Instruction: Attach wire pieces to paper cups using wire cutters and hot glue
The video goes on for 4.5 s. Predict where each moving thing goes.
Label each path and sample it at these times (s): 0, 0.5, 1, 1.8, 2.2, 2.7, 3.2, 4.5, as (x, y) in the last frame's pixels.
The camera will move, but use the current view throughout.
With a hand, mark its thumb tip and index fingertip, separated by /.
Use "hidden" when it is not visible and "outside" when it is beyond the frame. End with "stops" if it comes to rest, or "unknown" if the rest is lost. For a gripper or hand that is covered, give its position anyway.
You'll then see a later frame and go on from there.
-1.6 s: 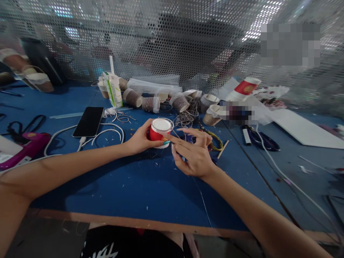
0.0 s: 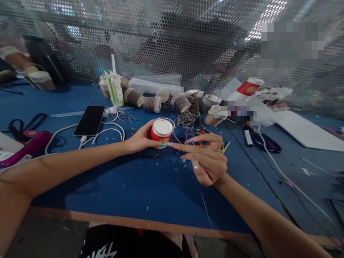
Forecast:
red and white paper cup: (161, 133) (157, 128) (156, 128) (148, 117) (147, 123) (146, 123) (146, 123) (160, 125)
blue hot glue gun: (187, 138) (187, 138) (187, 138) (203, 134) (209, 133) (215, 136) (238, 126) (221, 134)
piece of gray-brown wire: hidden hidden hidden (165, 142) (165, 142) (165, 142) (178, 147) (178, 151)
left hand: (164, 145)/(165, 125) (163, 140)/(160, 121) (162, 137)/(158, 120) (156, 123)/(145, 107) (154, 133)/(143, 106) (187, 141)/(179, 126) (178, 138)/(177, 145) (164, 134)/(155, 115)
right hand: (191, 159)/(181, 163) (181, 149)/(174, 152) (180, 148)/(164, 135) unknown

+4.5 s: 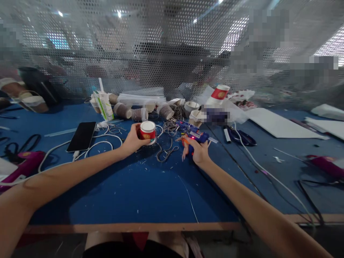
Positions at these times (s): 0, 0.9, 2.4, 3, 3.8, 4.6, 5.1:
red and white paper cup: (147, 133) (150, 137) stops
blue hot glue gun: (193, 134) (184, 146) (178, 148) (179, 148) (181, 147) stops
left hand: (151, 140)/(142, 124) (152, 142)/(153, 130) (154, 146)/(156, 132) (154, 146)/(156, 132) (152, 146)/(155, 132) (148, 148)/(155, 132) (150, 147)/(155, 132)
right hand: (184, 136)/(186, 145) (169, 148)/(171, 149) (169, 150)/(176, 156) (170, 150)/(177, 156) stops

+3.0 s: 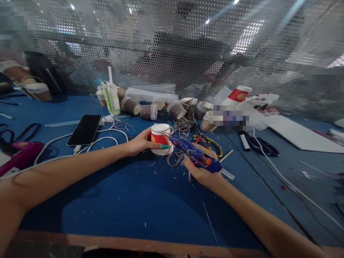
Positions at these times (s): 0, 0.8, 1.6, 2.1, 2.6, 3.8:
blue hot glue gun: (196, 153) (198, 151) (200, 149) (201, 151) (204, 146) (199, 137)
left hand: (165, 148)/(167, 132) (164, 148)/(166, 132) (158, 149)/(166, 132) (161, 148)/(167, 131) (163, 150)/(164, 128) (162, 139)/(162, 128)
right hand: (184, 155)/(194, 162) (187, 154)/(198, 161) (187, 152)/(192, 160) (185, 153)/(195, 160) (187, 148)/(196, 167) (189, 142)/(200, 141)

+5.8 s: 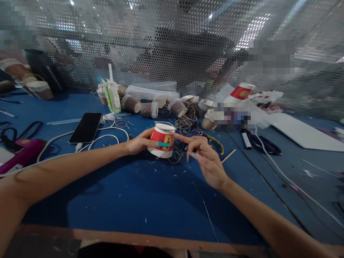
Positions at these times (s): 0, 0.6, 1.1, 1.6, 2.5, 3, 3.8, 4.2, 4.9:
red and white paper cup: (162, 140) (161, 138) (162, 142) (162, 139) (162, 137) (163, 140) (163, 146) (164, 147) (162, 142)
left hand: (162, 146)/(172, 134) (162, 143)/(170, 132) (159, 145)/(171, 135) (159, 143)/(170, 134) (163, 145)/(166, 127) (162, 141)/(170, 136) stops
right hand: (192, 153)/(188, 158) (197, 152)/(194, 160) (193, 154)/(187, 161) (195, 159)/(188, 163) (199, 145)/(194, 159) (202, 150)/(192, 152) (196, 161)/(191, 166) (195, 159)/(187, 165) unknown

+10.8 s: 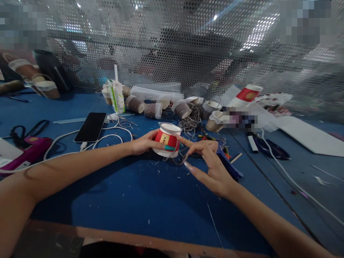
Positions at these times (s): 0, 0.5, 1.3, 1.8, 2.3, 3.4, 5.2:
piece of gray-brown wire: (177, 158) (177, 158) (177, 158) (177, 158) (177, 158) (180, 151) (182, 157)
left hand: (167, 149)/(174, 134) (170, 147)/(173, 134) (170, 149)/(173, 134) (169, 151)/(174, 135) (170, 145)/(173, 133) (169, 140)/(172, 134) (167, 139)/(171, 135)
right hand: (189, 163)/(187, 157) (201, 160)/(199, 158) (188, 163)/(184, 155) (186, 167)/(182, 159) (186, 167)/(183, 159) (180, 153)/(186, 149) (212, 151)/(210, 146)

